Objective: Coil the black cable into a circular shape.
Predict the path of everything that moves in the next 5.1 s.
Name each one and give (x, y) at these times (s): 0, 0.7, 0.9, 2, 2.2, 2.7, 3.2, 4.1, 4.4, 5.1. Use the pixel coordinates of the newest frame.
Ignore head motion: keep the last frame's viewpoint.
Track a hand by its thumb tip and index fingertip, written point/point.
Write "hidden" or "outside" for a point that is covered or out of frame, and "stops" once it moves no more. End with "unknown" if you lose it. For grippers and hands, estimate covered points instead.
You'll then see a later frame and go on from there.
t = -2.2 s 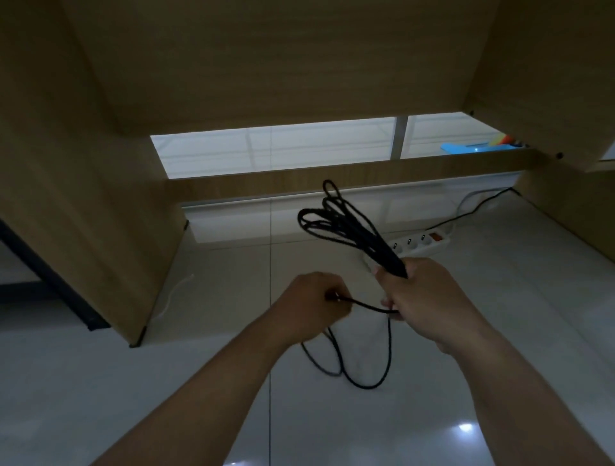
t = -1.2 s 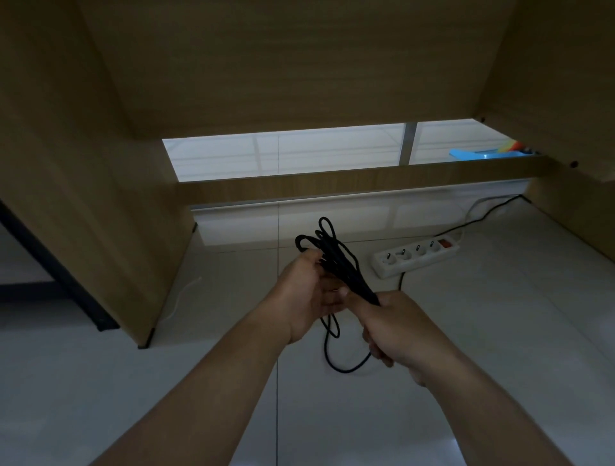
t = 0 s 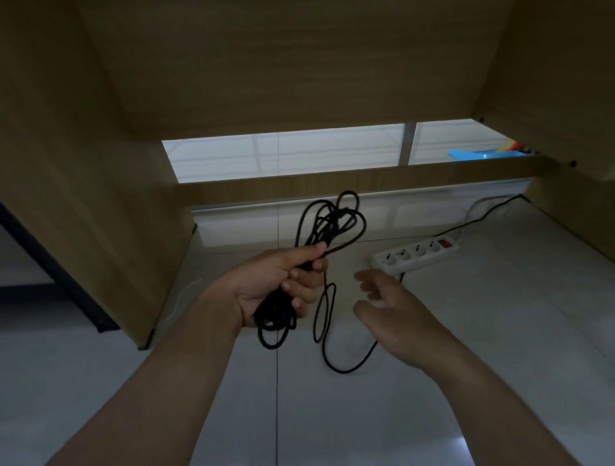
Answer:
black cable: (303, 268) (321, 290) (317, 272) (339, 266) (329, 263) (327, 270) (333, 293) (319, 279) (313, 276) (323, 303)
left hand: (329, 244)/(317, 264) (350, 311)/(321, 312) (351, 289)/(322, 297) (378, 261)/(390, 253) (367, 252)/(374, 250) (351, 253)/(347, 264) (363, 242)/(360, 290) (350, 275)/(351, 277) (343, 261)/(344, 275) (360, 266)/(358, 311)
right hand: (352, 296)/(346, 268) (357, 277)/(342, 270) (361, 276)/(353, 259) (379, 244)/(354, 260) (375, 248)/(354, 264) (343, 294)/(371, 316) (364, 283)/(360, 277) (376, 283)/(370, 253) (387, 258)/(382, 264) (382, 257)/(380, 253)

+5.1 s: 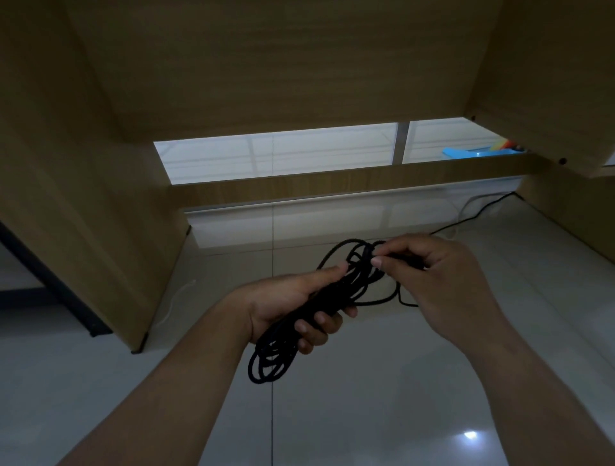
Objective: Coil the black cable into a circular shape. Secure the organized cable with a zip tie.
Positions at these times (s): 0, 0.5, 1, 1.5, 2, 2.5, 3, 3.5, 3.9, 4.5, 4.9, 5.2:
black cable: (315, 304) (329, 290) (331, 296) (312, 282) (318, 264) (304, 261) (305, 278) (289, 271) (294, 268) (294, 256) (294, 256) (281, 260)
white power strip: (414, 250) (414, 250) (414, 250) (414, 250) (414, 250) (414, 250) (414, 250) (414, 250) (398, 251) (431, 272) stops
left hand: (352, 266)/(350, 311) (367, 307)/(334, 314) (370, 300)/(367, 321) (334, 220)/(314, 271) (338, 230)/(350, 259) (328, 233)/(336, 247) (308, 242)/(318, 255) (302, 249)/(298, 258) (306, 245)/(302, 257) (306, 221)/(296, 244) (290, 223)/(300, 223) (275, 229)/(288, 246)
right hand: (374, 257)/(371, 253) (379, 247)/(396, 247) (369, 249)/(384, 256) (376, 259)/(381, 243) (363, 256)/(358, 252) (355, 284)/(345, 288) (352, 285)/(334, 288) (366, 274)/(360, 270) (390, 276)/(381, 260) (359, 295)/(356, 271) (347, 273)/(337, 273) (346, 281)/(335, 281)

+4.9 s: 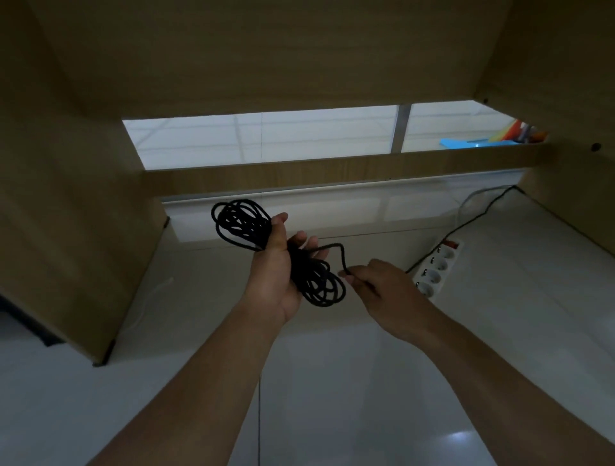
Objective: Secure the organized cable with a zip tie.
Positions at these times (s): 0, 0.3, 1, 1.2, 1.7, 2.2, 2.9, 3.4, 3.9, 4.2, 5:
black cable: (286, 254) (271, 259) (300, 270) (313, 266) (359, 263) (382, 271) (352, 278) (342, 287) (341, 289) (342, 290) (356, 294)
white zip tie: (147, 296) (147, 296) (147, 296) (147, 296) (147, 296) (147, 296) (147, 296) (147, 296) (166, 286) (176, 280) (319, 274)
left hand: (283, 216)/(294, 215) (264, 222)/(280, 242) (323, 240)/(329, 243) (335, 238)/(332, 250) (387, 251)/(380, 261) (385, 281)/(378, 290) (331, 282)/(333, 267) (338, 308)/(325, 274) (196, 302)/(167, 283) (189, 299)/(172, 288) (304, 266)/(305, 270)
right hand: (348, 274)/(336, 274) (348, 284)/(334, 282) (367, 284)/(355, 268) (370, 283)/(357, 266) (393, 293)/(370, 258) (376, 254)/(366, 266) (350, 255)/(342, 259) (331, 277)/(320, 280) (329, 281)/(329, 284) (330, 281)/(330, 285) (345, 282)/(342, 285)

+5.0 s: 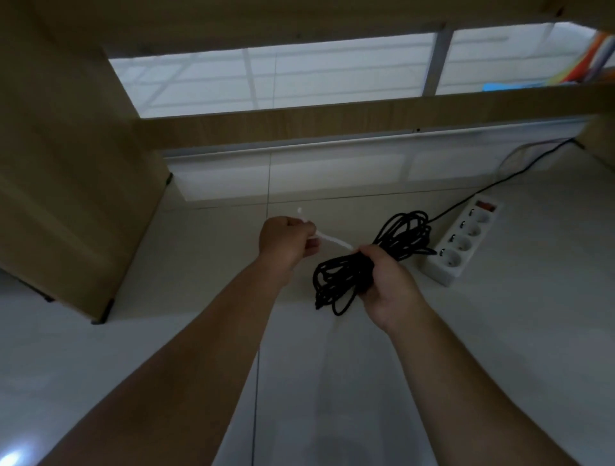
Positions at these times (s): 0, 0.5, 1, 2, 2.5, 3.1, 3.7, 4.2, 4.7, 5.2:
black cable: (368, 261) (380, 254) (388, 256) (362, 245) (358, 246) (354, 252) (348, 253) (358, 250) (364, 255) (358, 254)
white zip tie: (327, 237) (316, 235) (324, 245) (368, 255) (360, 256) (352, 256) (340, 238) (357, 250) (368, 250) (358, 243)
left hand: (310, 228)/(310, 232) (335, 246)/(333, 257) (377, 287)/(378, 243) (360, 249)/(348, 249) (358, 248)/(349, 259) (353, 257)/(342, 272) (353, 252)/(332, 237) (351, 252)/(345, 250) (367, 259)/(362, 257) (364, 255)/(360, 249)
right hand: (357, 247)/(353, 250) (366, 238)/(358, 238) (373, 244)/(368, 244) (366, 259)/(353, 251) (371, 266)/(361, 268) (374, 278)/(358, 269) (382, 263)/(372, 258) (361, 238)/(350, 233) (368, 233)/(361, 239) (368, 244)/(356, 235)

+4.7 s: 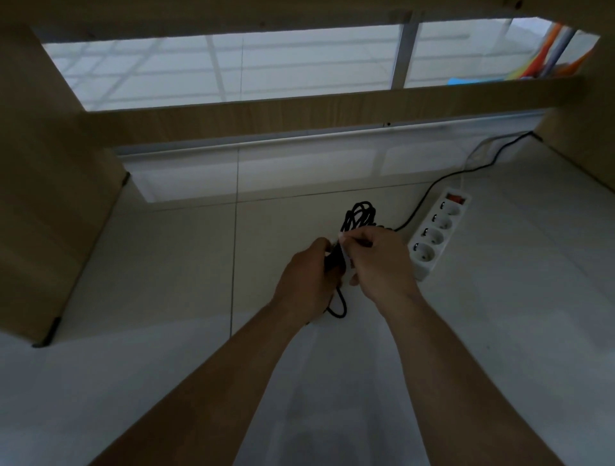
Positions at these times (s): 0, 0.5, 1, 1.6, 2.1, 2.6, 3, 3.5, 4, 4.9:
black cable: (338, 254) (332, 253) (334, 254) (329, 250) (328, 253) (328, 251) (333, 250) (335, 258) (346, 261) (332, 228)
white zip tie: (342, 249) (332, 242) (327, 234) (330, 237) (323, 242) (326, 236) (333, 234) (337, 242) (342, 251) (329, 218)
left hand: (341, 257)/(337, 256) (339, 254)/(334, 248) (331, 259)/(329, 263) (328, 252)/(324, 264) (339, 261)/(332, 257) (332, 250)/(331, 253) (339, 252)/(346, 254) (328, 256)/(335, 252) (336, 256)/(328, 260) (338, 233)/(326, 234)
right hand: (341, 231)/(334, 238) (342, 243)/(328, 234) (335, 239)/(328, 227) (346, 232)/(336, 222) (346, 243)/(333, 239) (345, 240)/(331, 236) (339, 232)/(341, 232) (335, 230)/(330, 232) (344, 223)/(342, 228) (348, 238)/(328, 216)

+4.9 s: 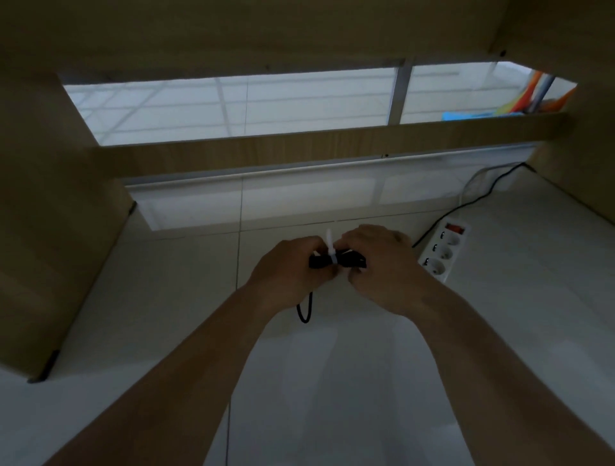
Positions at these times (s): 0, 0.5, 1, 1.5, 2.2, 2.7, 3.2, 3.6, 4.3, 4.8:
black cable: (334, 259) (319, 196) (317, 152) (280, 116) (272, 129) (311, 169) (312, 168) (317, 170) stops
white zip tie: (332, 250) (312, 180) (313, 122) (274, 118) (295, 149) (308, 168) stops
white power strip: (441, 256) (441, 256) (441, 256) (441, 256) (441, 256) (441, 256) (441, 256) (441, 256) (467, 246) (566, 236)
left hand: (340, 264)/(328, 265) (321, 198)/(309, 159) (293, 153)/(308, 138) (265, 109)/(270, 106) (275, 143)/(268, 115) (285, 166)/(275, 133) (280, 172)/(276, 126) (322, 187)/(315, 161) (428, 277)/(414, 258) (534, 304)/(503, 259)
right hand: (350, 269)/(330, 248) (333, 207)/(336, 195) (332, 165)/(330, 153) (348, 120)/(343, 121) (335, 116)/(330, 120) (340, 140)/(329, 127) (331, 150)/(330, 127) (353, 161)/(359, 132) (453, 299)/(449, 258) (601, 285)/(584, 248)

